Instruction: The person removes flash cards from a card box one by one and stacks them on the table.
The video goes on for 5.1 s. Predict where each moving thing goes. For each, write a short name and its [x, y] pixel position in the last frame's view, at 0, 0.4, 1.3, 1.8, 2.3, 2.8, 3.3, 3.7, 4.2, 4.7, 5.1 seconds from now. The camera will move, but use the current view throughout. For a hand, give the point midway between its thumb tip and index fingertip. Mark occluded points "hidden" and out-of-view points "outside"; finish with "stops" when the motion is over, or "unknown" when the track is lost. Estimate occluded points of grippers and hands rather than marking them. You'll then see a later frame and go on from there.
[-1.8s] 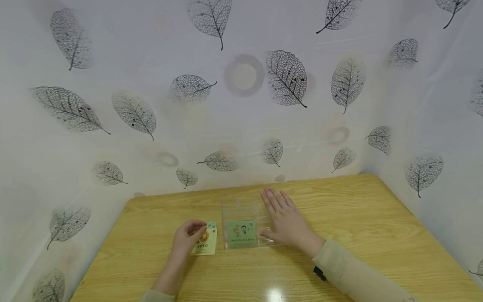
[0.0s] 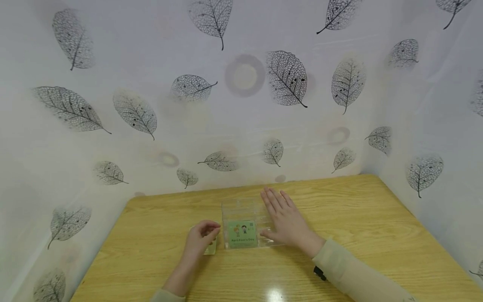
left hand: [219, 229] [222, 229] [225, 227] [226, 226] [228, 226] [229, 228] [229, 228] [229, 228] [229, 229] [227, 227] [225, 224]

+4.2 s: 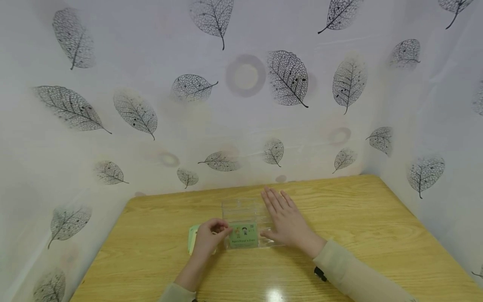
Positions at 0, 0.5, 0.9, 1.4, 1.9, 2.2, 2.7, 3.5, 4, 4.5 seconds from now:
green April Fool's Day flash card: [243, 234] [240, 233] [239, 231] [238, 230] [236, 228] [236, 228] [234, 228] [227, 229] [223, 228] [219, 230]
left hand: [229, 230] [227, 227] [226, 225] [226, 223] [224, 222] [224, 222] [222, 221] [215, 221] [211, 221] [206, 222]

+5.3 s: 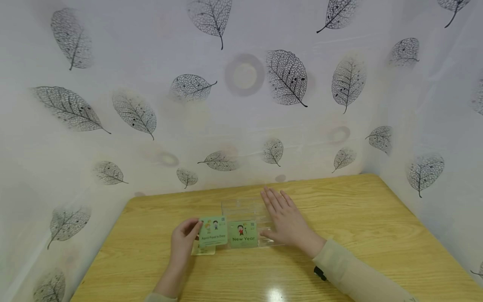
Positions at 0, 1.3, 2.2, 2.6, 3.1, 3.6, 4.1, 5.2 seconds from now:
green April Fool's Day flash card: [213, 232] [206, 234] [205, 236] stops
left hand: [201, 222] [192, 225] [193, 228] [193, 228] stops

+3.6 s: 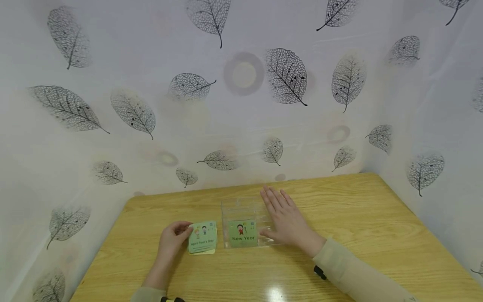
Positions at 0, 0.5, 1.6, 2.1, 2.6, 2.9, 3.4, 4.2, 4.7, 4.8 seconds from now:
left hand: [190, 228] [190, 228] [189, 227] [190, 226] [194, 224] [196, 224] [199, 225] [208, 227] [213, 227] [215, 227]

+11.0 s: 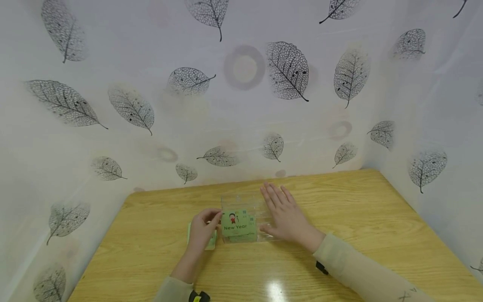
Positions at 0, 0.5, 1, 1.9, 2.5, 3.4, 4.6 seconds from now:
green New Year flash card: [235, 223] [232, 222] [228, 222] [222, 223] [217, 223] [208, 224] [201, 230]
left hand: [222, 214] [218, 214] [214, 214] [208, 214] [203, 214] [193, 215] [186, 220]

